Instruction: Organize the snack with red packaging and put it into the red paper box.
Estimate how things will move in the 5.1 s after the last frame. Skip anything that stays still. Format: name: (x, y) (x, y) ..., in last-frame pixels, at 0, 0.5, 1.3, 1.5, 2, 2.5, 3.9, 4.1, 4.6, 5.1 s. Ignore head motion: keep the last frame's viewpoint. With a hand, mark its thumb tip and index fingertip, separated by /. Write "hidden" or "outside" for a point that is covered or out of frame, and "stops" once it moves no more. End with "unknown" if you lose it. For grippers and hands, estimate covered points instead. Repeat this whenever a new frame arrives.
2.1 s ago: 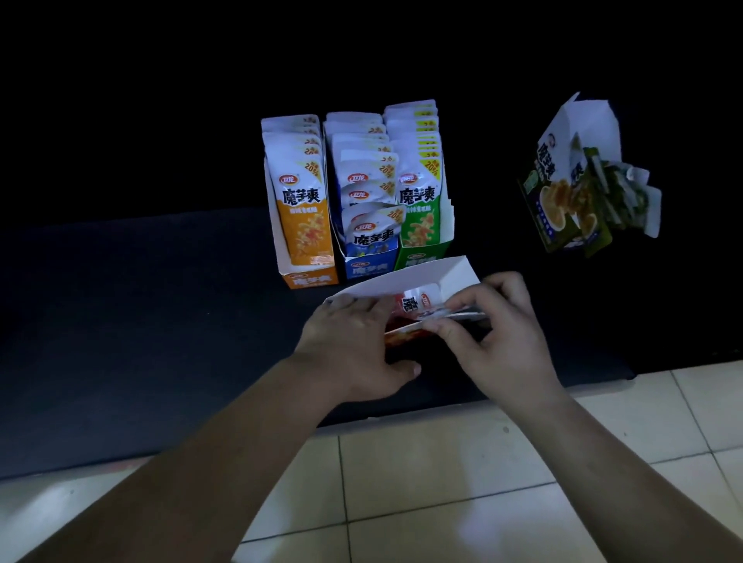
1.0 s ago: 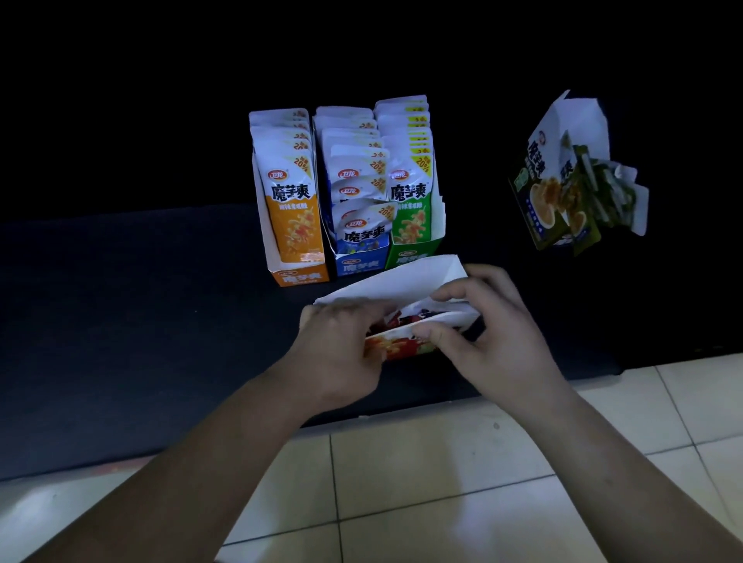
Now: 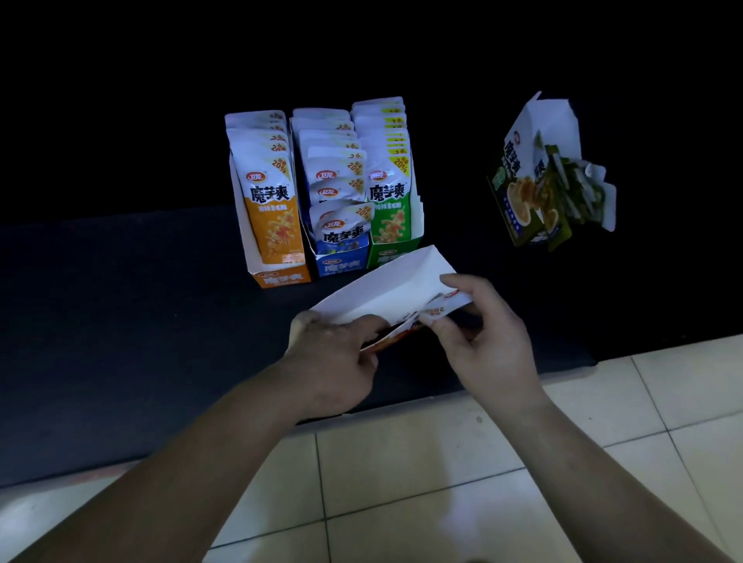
red paper box: (389, 298) (395, 301) (394, 328) (396, 318) (430, 299) (420, 292) (453, 275) (453, 275) (459, 288) (397, 303)
bunch of red snack packets: (397, 325) (380, 318) (367, 263) (374, 272) (377, 255) (362, 268) (378, 247) (369, 229) (335, 229) (338, 232)
red snack packet: hidden hidden (378, 304) (385, 309) (390, 307) (367, 312) (378, 295) (386, 286) (366, 286) (374, 288)
red snack packet: hidden hidden hidden hidden (443, 260) (427, 272) (452, 229) (453, 228) (458, 231) (417, 228)
left hand: (375, 343)/(390, 317) (374, 347)/(393, 318) (357, 301)/(360, 274) (360, 309)/(369, 286) (360, 290)/(359, 264) (345, 292)/(337, 290) (359, 271)/(362, 247) (353, 258)/(356, 233) (317, 248)/(315, 234) (319, 255)/(319, 242)
right hand: (430, 319)/(445, 280) (428, 326)/(437, 287) (400, 325)/(430, 259) (411, 320)/(427, 265) (471, 263)/(469, 266) (462, 252)/(462, 250) (464, 218)/(455, 180) (470, 210)/(474, 171) (475, 213)/(462, 213) (470, 216)/(460, 233)

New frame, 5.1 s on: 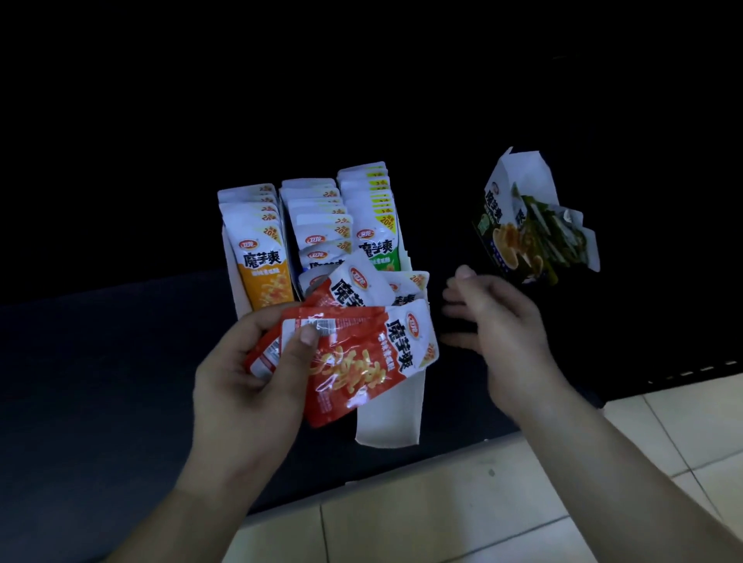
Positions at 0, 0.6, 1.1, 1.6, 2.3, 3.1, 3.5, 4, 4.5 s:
red paper box: (391, 395) (391, 395) (391, 395) (391, 395) (391, 395) (391, 395) (391, 395) (430, 402) (397, 380)
bunch of red snack packets: (327, 304) (362, 350) (282, 316) (322, 340) (408, 344) (413, 336) (428, 358) (443, 324) (400, 329)
red snack packet: (366, 358) (414, 365) (403, 314) (407, 297) hidden hidden hidden hidden hidden
left hand: (309, 328)/(308, 315) (385, 364)/(390, 339) (299, 319)/(283, 293) (336, 348)/(319, 309) (372, 328)/(390, 309) (396, 370)/(398, 317) (399, 380)/(404, 333) (408, 379)/(392, 321) (358, 392)/(361, 330)
right hand: (456, 274)/(448, 289) (426, 321)/(431, 292) (414, 286)/(418, 278) (407, 283)/(426, 255) (418, 323)/(451, 266) (428, 337)/(413, 311) (435, 347)/(450, 269) (444, 315)/(453, 291) (416, 316)/(431, 283)

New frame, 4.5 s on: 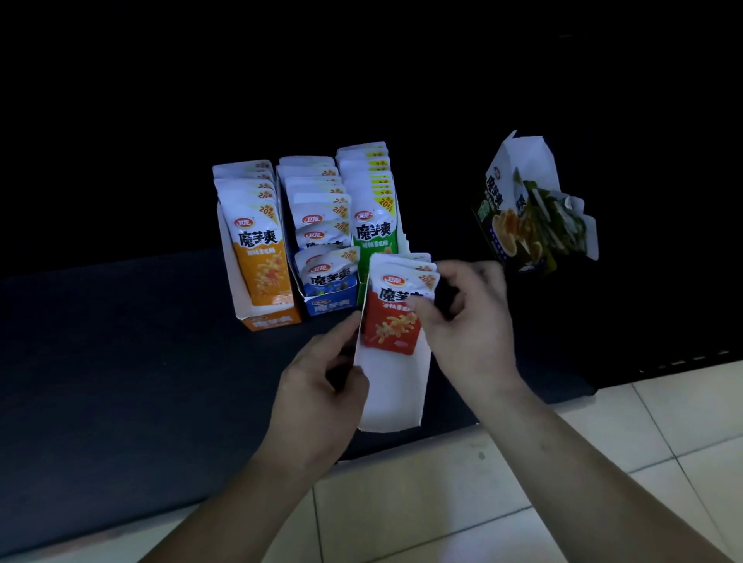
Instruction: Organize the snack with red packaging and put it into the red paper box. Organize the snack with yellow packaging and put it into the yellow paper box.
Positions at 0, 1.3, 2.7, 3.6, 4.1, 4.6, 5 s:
red paper box: (392, 360) (446, 256) (433, 230) stops
bunch of red snack packets: (397, 308) (431, 205) stops
yellow paper box: (529, 205) (529, 205) (523, 252) (504, 296) (463, 355) (444, 348) (426, 351)
left hand: (352, 373)/(357, 311) (409, 314)/(400, 281) (445, 336)/(450, 299) (483, 369)/(468, 298) (445, 366)/(430, 311) (449, 443)/(428, 317) (443, 366)/(398, 280)
right hand: (412, 299)/(429, 266) (439, 300)/(475, 258) (479, 314)/(484, 279) (499, 313)/(565, 259) (456, 463)/(481, 318) (449, 325)/(481, 274) (451, 337)/(452, 289)

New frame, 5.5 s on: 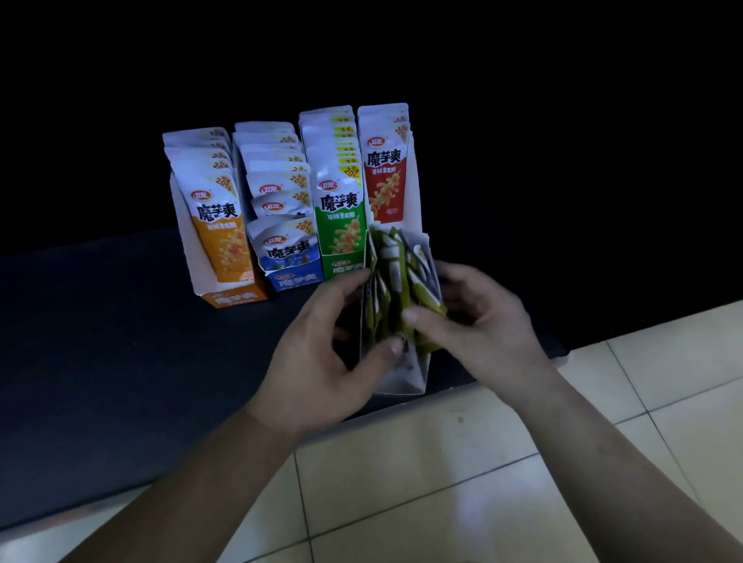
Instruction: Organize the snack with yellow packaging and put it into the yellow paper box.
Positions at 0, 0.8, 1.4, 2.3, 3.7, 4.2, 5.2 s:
yellow snack packet: hidden hidden (380, 287) (399, 313) (413, 333) (400, 458) (436, 316)
left hand: (395, 341)/(367, 273) (392, 346)/(369, 279) (373, 302)/(372, 306) (391, 319)/(385, 303) (404, 307)/(404, 276) (392, 417)/(377, 399) (380, 282)/(400, 256)
right hand: (407, 321)/(421, 272) (399, 302)/(422, 292) (408, 316)/(435, 295) (430, 335)/(428, 287) (414, 309)/(425, 208) (442, 374)/(453, 296) (446, 299)/(461, 277)

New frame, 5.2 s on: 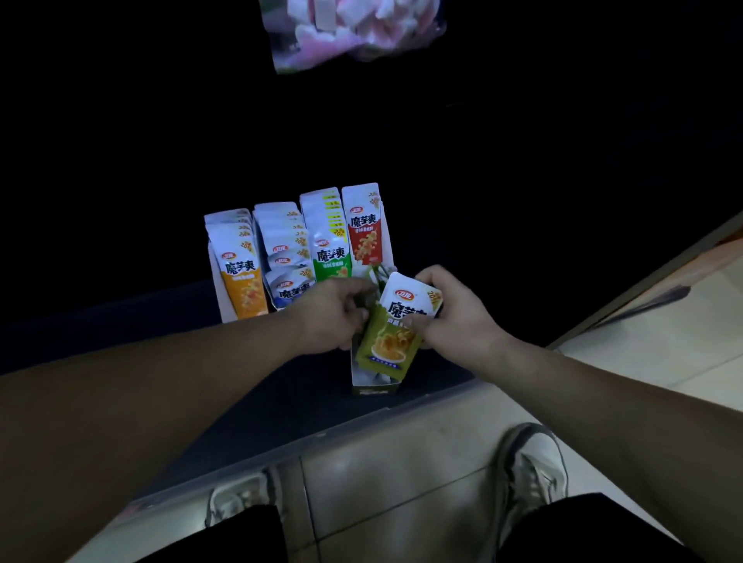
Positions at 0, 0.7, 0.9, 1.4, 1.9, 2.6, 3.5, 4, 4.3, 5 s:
yellow snack packet: (398, 327) (396, 338) (390, 331) (374, 345) (379, 362) hidden hidden hidden hidden hidden
yellow snack packet: hidden (339, 310) (308, 332) (302, 311) (341, 319) (375, 343) (377, 360) (375, 361) (373, 360) (376, 379)
left hand: (360, 308)/(374, 289) (324, 294)/(316, 288) (282, 340)/(287, 326) (311, 351)/(312, 323) (337, 342)/(341, 331) (355, 348)/(363, 342) (362, 345)/(360, 341) (361, 337)/(367, 338) (350, 365)/(360, 361) (361, 373)/(358, 375)
right hand: (405, 316)/(412, 299) (403, 328)/(386, 289) (402, 319)/(390, 288) (383, 335)/(366, 313) (385, 328)/(374, 313) (396, 333)/(391, 318) (391, 339)/(389, 343) (408, 347)/(400, 349) (393, 358)/(382, 351) (376, 334)/(389, 325)

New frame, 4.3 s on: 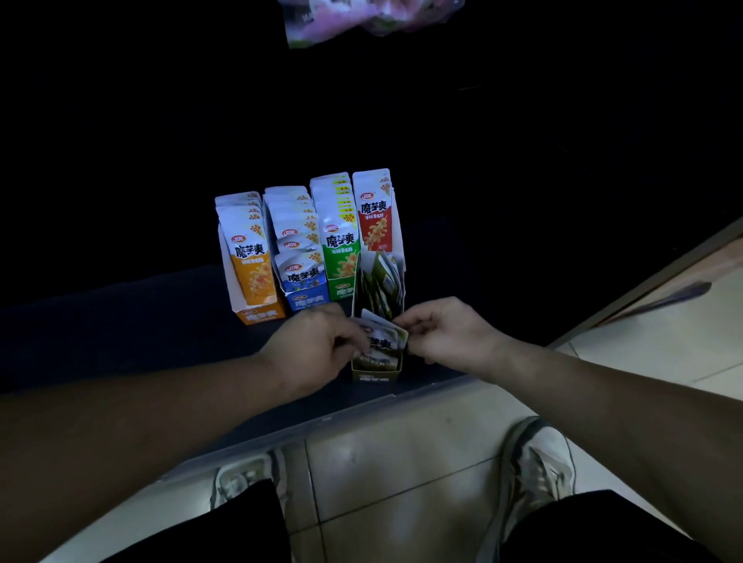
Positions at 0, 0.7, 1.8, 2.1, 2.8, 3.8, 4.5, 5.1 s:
yellow snack packet: (380, 345) (382, 363) stops
yellow snack packet: hidden hidden (358, 280) (351, 290) (391, 280) (387, 326) (379, 347) (382, 350)
yellow snack packet: hidden hidden hidden hidden hidden hidden (335, 274) (370, 288)
left hand: (357, 349)/(367, 345) (368, 357)/(365, 359) (355, 285)/(346, 296) (338, 274)/(328, 262) (363, 334)/(361, 336) (374, 285)/(364, 309) (323, 248)/(320, 265) (338, 290)/(332, 258)
right hand: (401, 343)/(389, 336) (384, 318)/(397, 310) (406, 293)/(401, 285) (385, 306)/(395, 281) (428, 261)/(432, 254) (399, 312)/(385, 310) (379, 347)/(404, 361) (412, 304)/(404, 250)

